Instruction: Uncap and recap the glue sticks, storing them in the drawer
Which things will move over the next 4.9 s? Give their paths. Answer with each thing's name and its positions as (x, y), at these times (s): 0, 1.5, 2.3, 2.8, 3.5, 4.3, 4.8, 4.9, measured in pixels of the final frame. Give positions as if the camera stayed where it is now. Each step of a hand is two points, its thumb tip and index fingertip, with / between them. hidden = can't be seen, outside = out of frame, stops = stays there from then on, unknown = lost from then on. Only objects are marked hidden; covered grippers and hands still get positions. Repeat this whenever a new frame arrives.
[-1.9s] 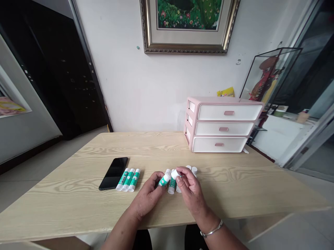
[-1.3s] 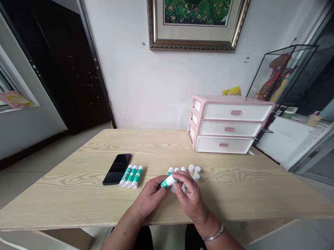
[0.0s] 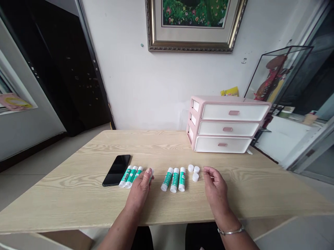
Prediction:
green and white glue stick: (150, 177) (162, 182) stops
green and white glue stick: (137, 175) (141, 174) (154, 170) (157, 173) (157, 175) (156, 178) stops
white glue stick cap: (151, 172) (165, 172) stops
white glue stick cap: (195, 177) (195, 177) (193, 176) (179, 164) (162, 168) (164, 171) (163, 176) (163, 176)
left hand: (151, 169)/(153, 180) (141, 176)/(137, 176) (155, 172)/(154, 169) (163, 178)/(163, 172) (159, 183)/(163, 174) (159, 185)/(163, 178) stops
right hand: (205, 170)/(203, 169) (195, 177)/(192, 172) (193, 179)/(189, 175) (180, 164)/(179, 162) (167, 172)/(164, 167) (169, 174)/(166, 169) (166, 181)/(158, 176) (166, 181)/(159, 176)

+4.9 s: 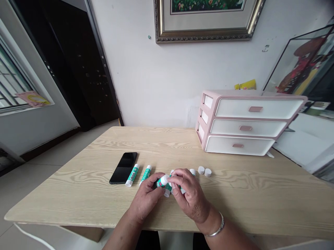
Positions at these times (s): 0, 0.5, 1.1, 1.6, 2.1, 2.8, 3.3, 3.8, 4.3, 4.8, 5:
green and white glue stick: (162, 182) (164, 181) (164, 183) (156, 181) (153, 184) (159, 173) (164, 179) (161, 184) stops
green and white glue stick: (146, 175) (146, 175) (146, 175) (146, 175) (146, 175) (146, 175) (146, 175) (148, 172) (153, 171) (165, 160) (164, 159)
white glue stick cap: (172, 181) (172, 175) (168, 179) (159, 178) (155, 180) (162, 167) (167, 172) stops
white glue stick cap: (201, 170) (201, 170) (201, 170) (201, 170) (201, 170) (201, 170) (201, 170) (201, 170) (201, 169) (180, 154) (176, 156)
left hand: (165, 190)/(169, 181) (166, 189)/(171, 181) (166, 189)/(174, 179) (159, 175)/(159, 189) (155, 176)/(156, 192) (163, 173)/(161, 172) (164, 179)/(163, 176) (147, 175)/(145, 167) (149, 172)/(148, 162) (166, 161)/(166, 154) (167, 165)/(168, 158)
right hand: (174, 186)/(166, 180) (178, 181)/(174, 176) (172, 182)/(168, 179) (177, 182)/(173, 175) (178, 179)/(175, 176) (210, 166)/(209, 161) (207, 175)/(203, 170) (206, 171)/(204, 167) (203, 168)/(201, 162) (182, 155)/(180, 150) (178, 159)/(177, 152)

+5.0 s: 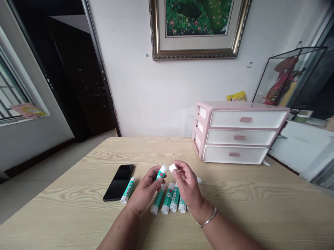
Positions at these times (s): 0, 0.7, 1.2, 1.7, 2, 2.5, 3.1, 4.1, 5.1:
green and white glue stick: (161, 174) (163, 176) (163, 178) (154, 182) (149, 184) (147, 178) (156, 187) (154, 196) (154, 196)
green and white glue stick: (128, 190) (128, 190) (128, 190) (128, 190) (128, 190) (128, 190) (128, 190) (144, 185) (168, 179)
white glue stick cap: (173, 168) (172, 172) (169, 177) (157, 181) (151, 181) (151, 174) (158, 184) stops
white glue stick cap: (199, 181) (199, 181) (199, 181) (199, 181) (199, 181) (199, 181) (195, 178) (187, 171) (176, 168)
left hand: (165, 178)/(165, 170) (171, 186)/(173, 178) (170, 187)/(172, 179) (157, 178)/(159, 194) (152, 178)/(155, 194) (153, 174)/(148, 187) (154, 182)/(153, 191) (143, 188)/(144, 180) (166, 179)/(166, 173)
right hand: (175, 171)/(174, 164) (175, 177)/(173, 169) (174, 181)/(169, 172) (173, 187)/(169, 177) (184, 171)/(181, 168) (196, 175)/(197, 175) (196, 180)/(194, 180) (187, 170)/(185, 169) (178, 169)/(177, 166)

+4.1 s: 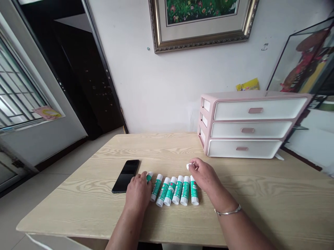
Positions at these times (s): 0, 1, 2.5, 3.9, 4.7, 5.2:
green and white glue stick: (148, 178) (168, 173) (163, 174) (149, 173) (152, 182) (153, 180)
white glue stick cap: (189, 166) (175, 163) (166, 169) (152, 169) (155, 176) (156, 174)
left hand: (148, 181)/(148, 174) (168, 174)/(169, 168) (171, 178)/(173, 172) (154, 172)/(150, 181) (155, 176)/(152, 188) (155, 175)/(153, 187)
right hand: (191, 165)/(189, 164) (180, 164)/(179, 160) (175, 176)/(169, 167) (184, 167)/(180, 166) (230, 154)/(229, 155) (236, 144)/(234, 146)

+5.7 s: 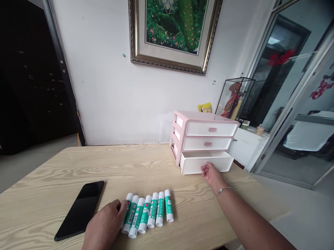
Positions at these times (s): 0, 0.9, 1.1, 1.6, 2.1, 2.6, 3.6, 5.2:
bunch of three green glue sticks: (161, 208) (161, 208) (156, 203) (160, 200) (166, 192) (184, 165) (193, 159) (198, 157)
green and white glue stick: (145, 214) (145, 214) (145, 214) (145, 214) (145, 214) (145, 214) (145, 214) (163, 199)
green and white glue stick: (137, 217) (137, 217) (137, 217) (137, 217) (137, 217) (137, 217) (137, 217) (161, 201)
green and white glue stick: (127, 207) (127, 207) (127, 207) (127, 207) (127, 207) (128, 210) (128, 210) (138, 212)
white glue stick cap: (141, 202) (141, 202) (141, 202) (141, 202) (141, 202) (141, 202) (141, 202) (157, 197)
white glue stick cap: (129, 197) (129, 197) (129, 197) (129, 197) (129, 197) (131, 198) (131, 198) (140, 198)
white drawer with pink handle: (207, 162) (213, 171) stops
left hand: (126, 199)/(123, 216) (128, 204)/(124, 205) (128, 204)/(125, 202) (128, 205)/(126, 201) (129, 203)/(128, 205) (129, 204)/(127, 209) (130, 203)/(128, 210) (123, 214)/(125, 219)

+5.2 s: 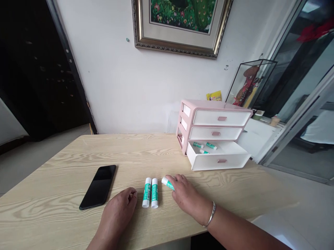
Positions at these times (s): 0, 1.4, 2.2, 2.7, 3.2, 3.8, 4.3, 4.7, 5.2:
green and white glue stick: (154, 193) (154, 193) (161, 184) (206, 144) (207, 145) hidden hidden hidden hidden
green and white glue stick: (147, 192) (147, 192) (152, 188) (198, 146) (198, 147) hidden hidden hidden hidden
white glue stick cap: (148, 181) (148, 181) (148, 186) (193, 144) hidden hidden hidden hidden hidden
white drawer with pink handle: (220, 160) (220, 160) (220, 160) (220, 160) (220, 160) (221, 160) (213, 151) (211, 149) (212, 149)
right hand: (176, 192)/(166, 178) (192, 148)/(190, 145) (159, 196)/(154, 184) (205, 151)/(197, 143) (204, 141)/(205, 136) (209, 171)/(210, 160) (203, 162)/(205, 151) (200, 159)/(201, 148) (194, 167)/(191, 158)

